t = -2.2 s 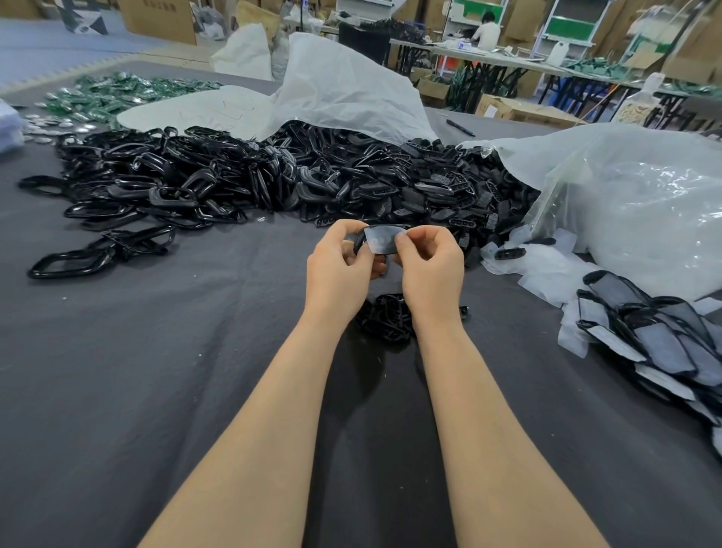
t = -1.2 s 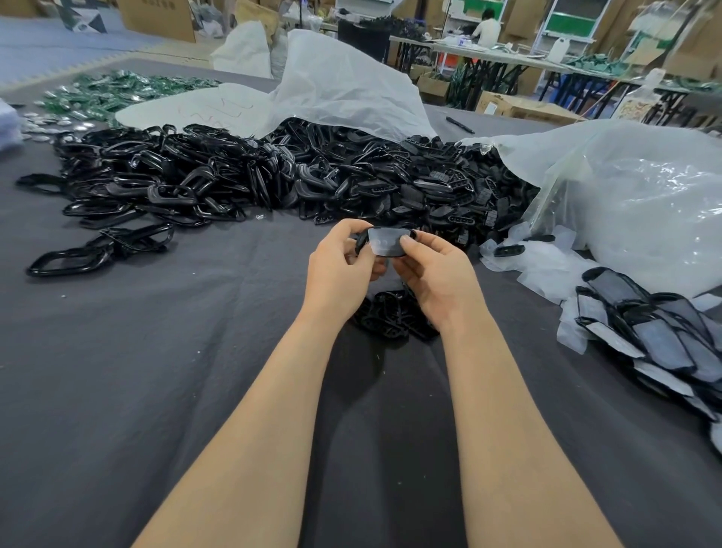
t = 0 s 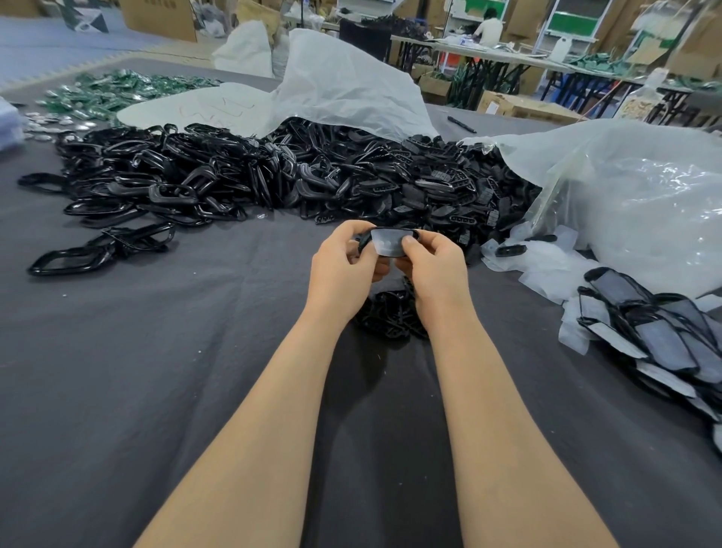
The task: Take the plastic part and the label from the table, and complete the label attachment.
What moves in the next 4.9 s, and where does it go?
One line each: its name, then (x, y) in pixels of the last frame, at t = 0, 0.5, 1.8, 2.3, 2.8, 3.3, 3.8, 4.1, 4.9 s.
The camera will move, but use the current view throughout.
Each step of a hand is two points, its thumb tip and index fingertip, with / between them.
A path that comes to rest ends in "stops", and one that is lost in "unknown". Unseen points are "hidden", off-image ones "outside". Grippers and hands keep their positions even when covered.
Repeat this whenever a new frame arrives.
black plastic buckle: (387, 242) (383, 243) (380, 243) (379, 245) (377, 248) (375, 248) (370, 249) (369, 250) (377, 250)
translucent white label: (390, 242) (385, 243) (381, 242) (380, 244) (378, 248) (377, 248) (372, 249) (371, 250) (379, 250)
right hand: (406, 239)/(400, 232) (405, 236)/(399, 234) (390, 247)/(387, 238) (392, 245)/(385, 240) (383, 239)/(383, 235) (379, 240)/(379, 233) (379, 242)/(373, 238) (380, 243)/(376, 238) (393, 249)/(392, 239)

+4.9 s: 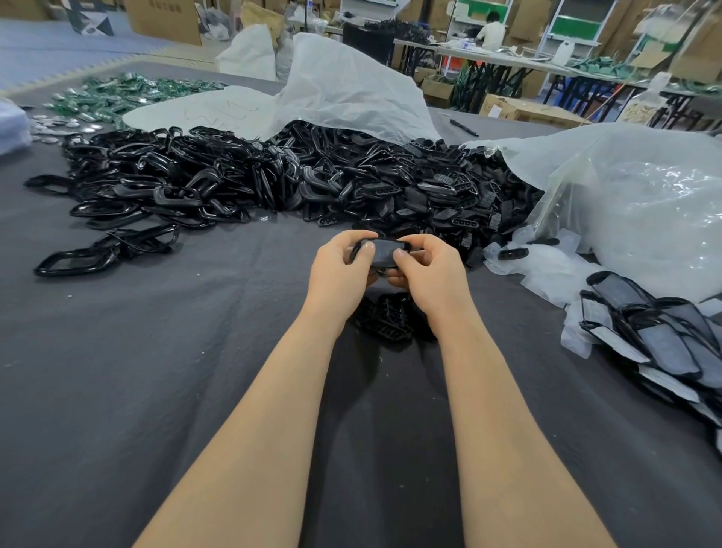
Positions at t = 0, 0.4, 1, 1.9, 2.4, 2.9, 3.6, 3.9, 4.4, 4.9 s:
black plastic buckle: (380, 253) (383, 252) (383, 251) (382, 251) (381, 251) (380, 252) (376, 242) (379, 239) (381, 236) (367, 236)
translucent white label: (382, 253) (384, 252) (384, 251) (383, 249) (382, 251) (382, 252) (378, 241) (380, 236) (382, 234) (369, 232)
left hand: (368, 243)/(379, 235) (370, 250)/(373, 240) (370, 254)/(373, 237) (375, 255)/(375, 236) (377, 255)/(374, 236) (362, 239)/(371, 241) (372, 246)/(365, 238) (375, 244)/(367, 235) (381, 240)/(375, 233) (368, 235)/(362, 228)
right hand: (396, 252)/(395, 242) (388, 252)/(390, 241) (394, 257)/(390, 243) (393, 252)/(391, 239) (400, 244)/(394, 241) (397, 246)/(390, 242) (402, 236)/(403, 234) (400, 233)/(404, 223) (395, 230)/(401, 221) (381, 234)/(382, 228)

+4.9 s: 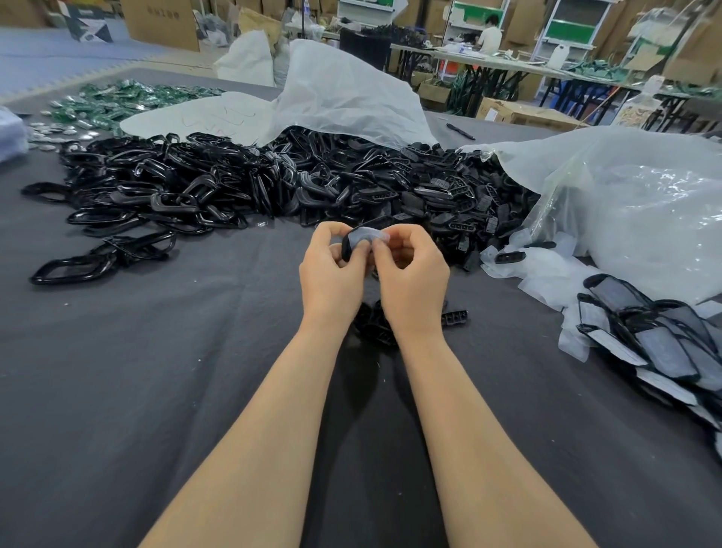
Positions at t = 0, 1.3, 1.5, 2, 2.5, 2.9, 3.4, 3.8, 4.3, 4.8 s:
black plastic buckle: (364, 242) (383, 248) (383, 250) (380, 254) (379, 253) (377, 255) (373, 259) (379, 260) (382, 263) (374, 259)
translucent white label: (367, 237) (385, 248) (385, 248) (383, 252) (381, 252) (379, 254) (375, 259) (382, 260) (384, 263) (377, 259)
left hand: (366, 240)/(360, 234) (381, 252)/(377, 240) (384, 253)/(378, 241) (382, 251)/(374, 244) (375, 251)/(372, 245) (374, 251)/(371, 245) (373, 250)/(376, 247) (372, 254)/(385, 247) (374, 255)/(393, 246) (363, 252)/(379, 240)
right hand: (379, 239)/(380, 234) (397, 245)/(401, 238) (398, 244)/(398, 238) (396, 246)/(398, 243) (390, 248)/(391, 244) (396, 243)/(391, 244) (382, 248)/(381, 249) (394, 249)/(393, 248) (389, 251)/(391, 249) (387, 259)/(387, 253)

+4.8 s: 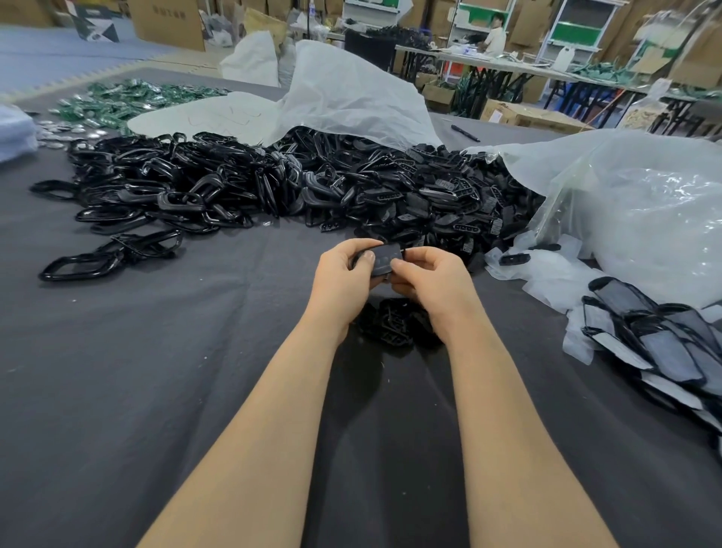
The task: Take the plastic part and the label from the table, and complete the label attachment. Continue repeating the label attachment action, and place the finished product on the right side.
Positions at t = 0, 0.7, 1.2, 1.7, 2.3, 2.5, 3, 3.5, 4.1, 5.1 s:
black plastic buckle: (378, 260) (388, 256) (387, 256) (386, 257) (387, 256) (384, 254) (386, 254) (393, 254) (700, 330) hidden
translucent white label: (381, 260) (390, 256) (389, 256) (388, 257) (390, 256) (386, 254) (388, 254) (396, 256) (706, 332) hidden
left hand: (367, 253)/(384, 241) (375, 264)/(374, 242) (373, 250)/(375, 243) (373, 253)/(372, 243) (376, 258)/(372, 240) (371, 257)/(369, 240) (372, 258)/(373, 241) (376, 250)/(372, 243) (682, 307)/(665, 299) (321, 224)/(322, 213)
right hand: (391, 260)/(391, 255) (398, 262)/(402, 255) (403, 258)/(406, 251) (400, 255)/(402, 252) (402, 256)/(406, 252) (402, 254)/(405, 244) (403, 255)/(406, 248) (408, 255)/(411, 252) outside (350, 239)/(341, 230)

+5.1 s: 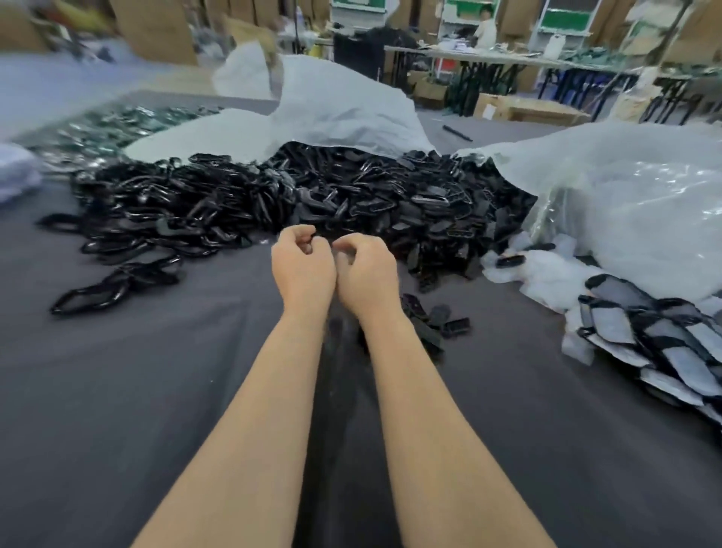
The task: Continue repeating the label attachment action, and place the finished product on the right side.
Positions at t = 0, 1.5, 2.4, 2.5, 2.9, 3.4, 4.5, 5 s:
glossy black plastic oval frame: hidden hidden (340, 263) (343, 265) (353, 264) (343, 251) (357, 253) (355, 254)
small black plastic insert: hidden (369, 296) (384, 260) (387, 259) (389, 253) (388, 250) (401, 246) (398, 246)
left hand: (313, 239)/(313, 228) (352, 303)/(335, 289) (341, 253)/(343, 248) (343, 254)/(345, 250) (350, 260)/(349, 249) (345, 255)/(343, 243) (339, 260)/(347, 248) (342, 262)/(343, 247)
right hand: (343, 253)/(334, 243) (386, 285)/(382, 275) (390, 264)/(386, 260) (391, 264)/(390, 259) (390, 263)/(390, 254) (388, 257)/(391, 255) (403, 260)/(409, 222) (397, 258)/(403, 249)

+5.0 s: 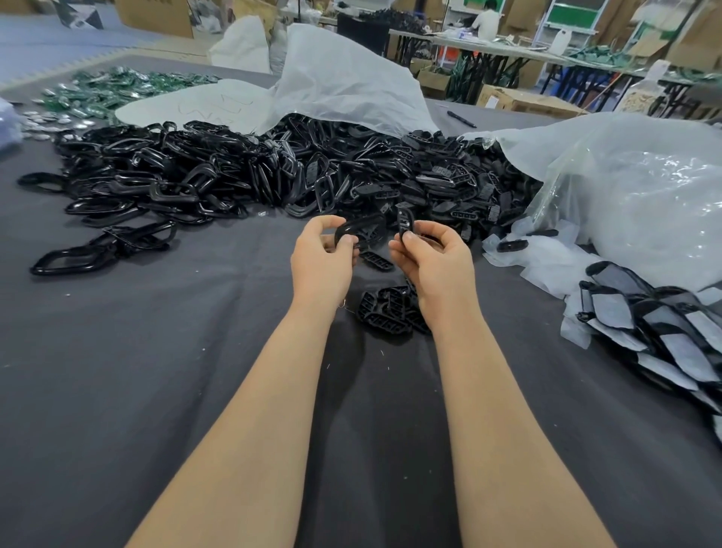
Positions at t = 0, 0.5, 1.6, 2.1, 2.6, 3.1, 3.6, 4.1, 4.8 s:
glossy black plastic oval frame: (360, 229) (360, 233) (362, 234) (362, 235) (364, 236) (363, 235) (369, 231) (368, 231) (381, 228)
small black plastic insert: (405, 223) (410, 222) (405, 231) (401, 237) (400, 246) (407, 222) (405, 221) (410, 229) (394, 236)
left hand: (346, 237)/(348, 221) (344, 240)/(347, 218) (346, 239)/(354, 216) (349, 239)/(355, 218) (351, 240)/(359, 218) (348, 239)/(359, 218) (358, 236)/(369, 213) (353, 236)/(362, 214) (369, 236)/(380, 216)
right hand: (403, 235)/(410, 225) (404, 240)/(405, 201) (414, 231)/(413, 226) (407, 238)/(409, 238) (408, 247)/(410, 246) (409, 234)/(413, 197) (407, 229)/(412, 207) (409, 237)/(411, 215) (410, 227)/(413, 227)

